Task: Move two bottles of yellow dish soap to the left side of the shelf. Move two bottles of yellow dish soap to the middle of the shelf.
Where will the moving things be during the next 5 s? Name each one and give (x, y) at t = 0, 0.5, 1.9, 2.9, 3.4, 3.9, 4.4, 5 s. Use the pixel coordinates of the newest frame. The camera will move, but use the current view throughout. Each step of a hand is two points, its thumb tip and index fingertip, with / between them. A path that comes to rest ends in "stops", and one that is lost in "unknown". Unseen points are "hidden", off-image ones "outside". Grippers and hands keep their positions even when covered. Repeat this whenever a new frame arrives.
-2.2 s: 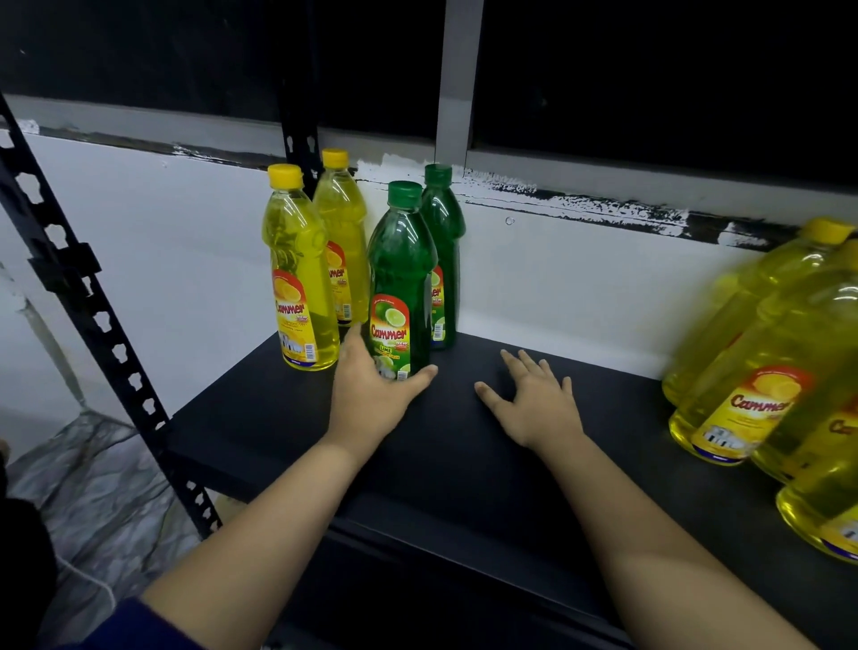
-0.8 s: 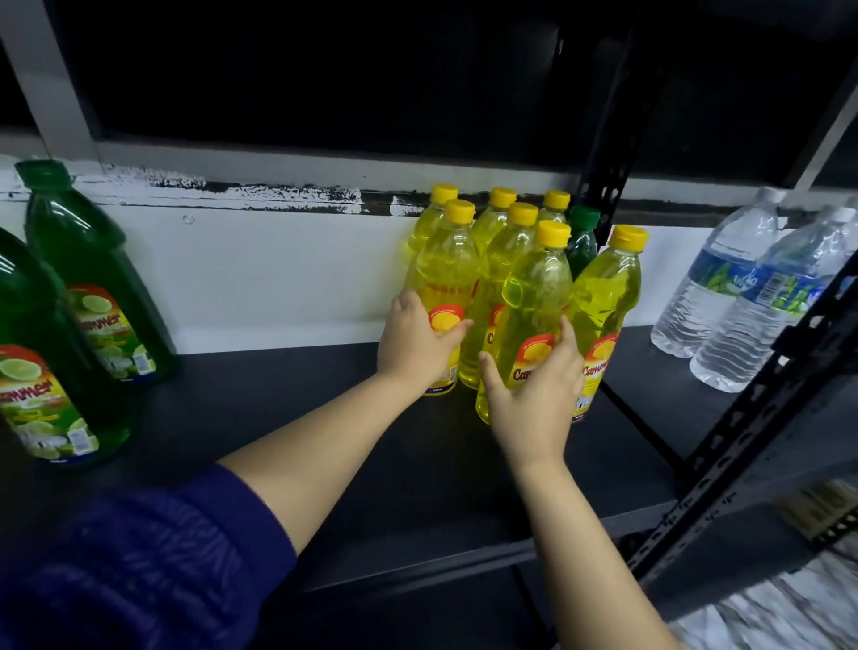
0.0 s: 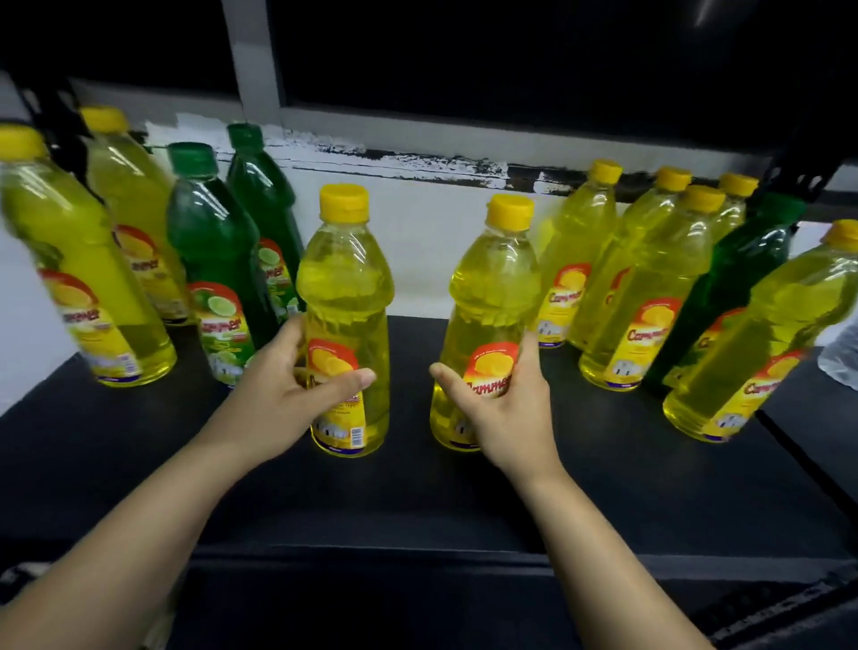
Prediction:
yellow dish soap bottle: (347, 326) (90, 342) outside outside stops
yellow dish soap bottle: (485, 326) (335, 312) (343, 273) (367, 254) (379, 241) (382, 240) (379, 215) (379, 215)
green dish soap bottle: (219, 268) (219, 268) (219, 268) (235, 256) (234, 257) (231, 259) (233, 275) (233, 275)
left hand: (376, 372)/(355, 323) (127, 388)/(93, 336) (96, 393)/outside (300, 321)/(210, 287) (291, 327)/(222, 305) (290, 328)/(195, 301) (349, 412)/(267, 341) (577, 342)/(538, 266)
right hand: (435, 366)/(490, 330) (290, 359)/(350, 318) (306, 315)/(373, 279) (342, 308)/(391, 270) (358, 292)/(412, 259) (360, 295)/(424, 263) (421, 382)/(467, 308) (614, 347)/(693, 295)

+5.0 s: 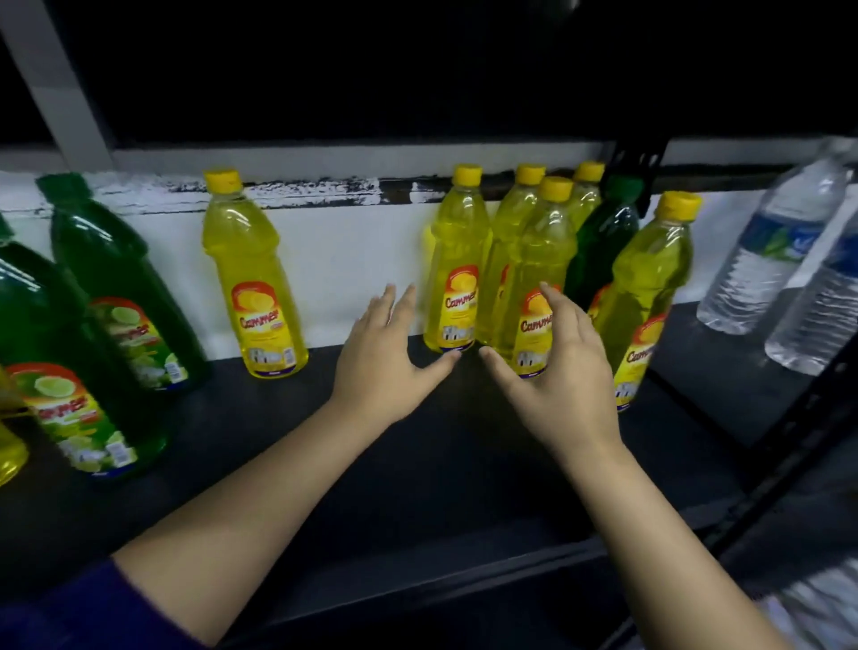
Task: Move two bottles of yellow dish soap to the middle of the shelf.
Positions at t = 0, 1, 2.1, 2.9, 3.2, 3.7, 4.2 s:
yellow dish soap bottle: (457, 261) (403, 293) (218, 336) (229, 321) stops
yellow dish soap bottle: (536, 279) (512, 290) (355, 349) (280, 392) (191, 420) (206, 413) (183, 439)
left hand: (458, 349)/(409, 279) (427, 326)/(385, 274) (255, 372)/(215, 315) (141, 560)/(151, 510) (155, 598)/(157, 518) (178, 592)/(186, 512) (134, 619)/(62, 520)
right hand: (488, 347)/(548, 284) (476, 322)/(540, 287) (305, 402)/(371, 342) (233, 482)/(311, 403) (195, 559)/(237, 448) (274, 563)/(275, 478) (313, 487)/(346, 388)

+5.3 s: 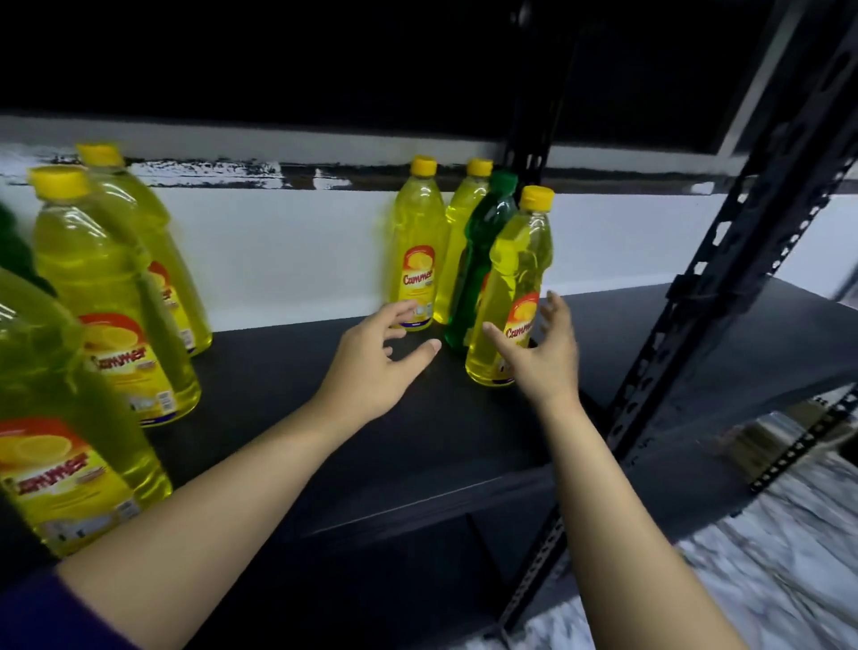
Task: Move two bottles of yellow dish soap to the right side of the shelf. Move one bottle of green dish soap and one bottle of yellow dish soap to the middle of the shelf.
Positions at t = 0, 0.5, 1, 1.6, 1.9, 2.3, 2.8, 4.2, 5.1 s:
yellow dish soap bottle: (512, 288) (490, 297) (482, 297) (477, 297) (422, 292) (393, 289) (390, 288) (347, 286) (306, 288)
yellow dish soap bottle: (417, 245) (417, 245) (417, 245) (395, 244) (331, 244) (310, 245) (316, 242) (299, 228) (299, 228)
left hand: (436, 340)/(415, 298) (435, 345)/(420, 305) (427, 293)/(372, 256) (420, 291)/(362, 257) (362, 297)/(297, 265) (340, 293)/(271, 264) (345, 291)/(275, 263) (304, 454)/(269, 412) (297, 458)/(266, 413)
right hand: (483, 326)/(545, 291) (453, 343)/(497, 319) (435, 345)/(489, 314) (430, 346)/(485, 320) (375, 345)/(433, 312) (344, 341)/(408, 307) (346, 346)/(405, 306) (325, 357)/(366, 308) (282, 360)/(333, 308)

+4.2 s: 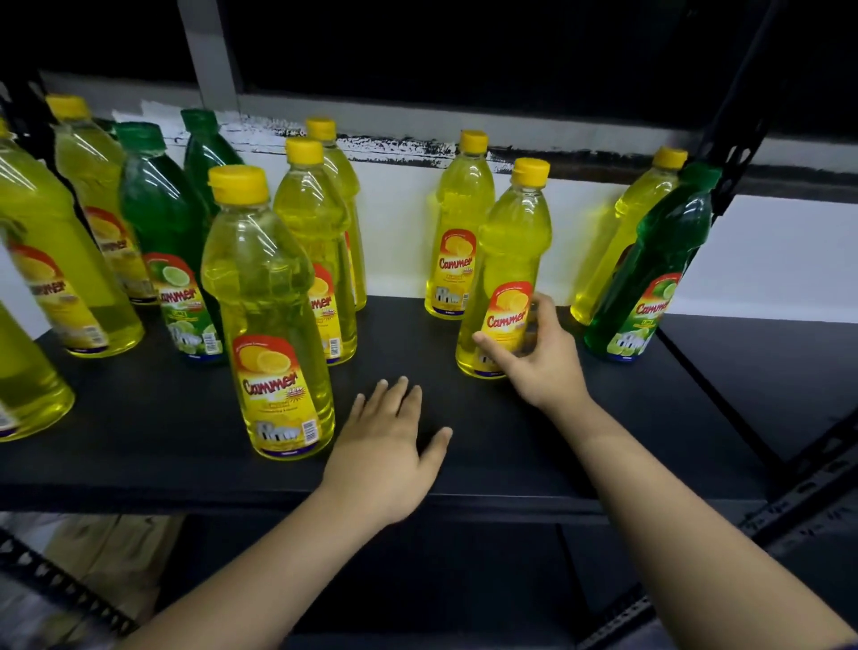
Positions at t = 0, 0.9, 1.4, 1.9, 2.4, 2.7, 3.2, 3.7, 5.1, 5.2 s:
yellow dish soap bottle: (507, 271) (470, 267) stops
green dish soap bottle: (653, 265) (653, 265) (653, 265) (665, 262) (637, 263) (622, 258) (608, 258) (605, 258) (288, 425) (240, 427)
yellow dish soap bottle: (623, 239) (623, 239) (623, 239) (623, 239) (623, 239) (623, 239) (659, 230) (653, 236) (482, 372) (467, 373)
left hand: (446, 422)/(416, 376) (439, 423)/(413, 376) (538, 425)/(529, 368) (659, 335)/(609, 290) (651, 307)/(600, 275) (647, 306)/(589, 276) (633, 301)/(576, 269) (630, 308)/(573, 279) (355, 483)/(232, 355) (310, 502)/(174, 359)
right hand: (475, 335)/(518, 295) (438, 331)/(487, 290) (575, 335)/(625, 289) (711, 316)/(707, 292) (686, 327)/(647, 307) (677, 302)/(672, 286) (623, 273)/(643, 253) (598, 277)/(634, 256) (450, 377)/(573, 304) (438, 378)/(555, 305)

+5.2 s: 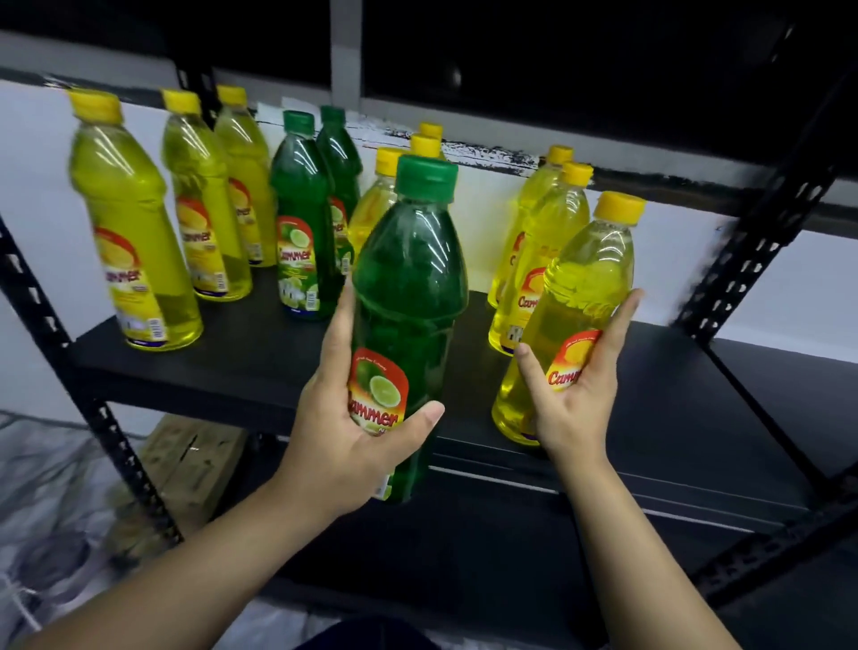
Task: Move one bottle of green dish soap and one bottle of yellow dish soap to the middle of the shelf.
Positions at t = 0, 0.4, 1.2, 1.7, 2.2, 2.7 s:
green dish soap bottle: (405, 328) (260, 276) (256, 251) stops
yellow dish soap bottle: (570, 322) (563, 310) (556, 305) (559, 306) stops
left hand: (434, 403)/(354, 278) (316, 346)/(210, 235) (302, 289)/(212, 216) (303, 286)/(212, 211) (305, 286)/(213, 210) (304, 306)/(211, 227)
right hand: (523, 342)/(636, 290) (516, 322)/(621, 279) (511, 326)/(621, 282) (512, 328)/(622, 284) (516, 332)/(624, 290) (509, 335)/(617, 290)

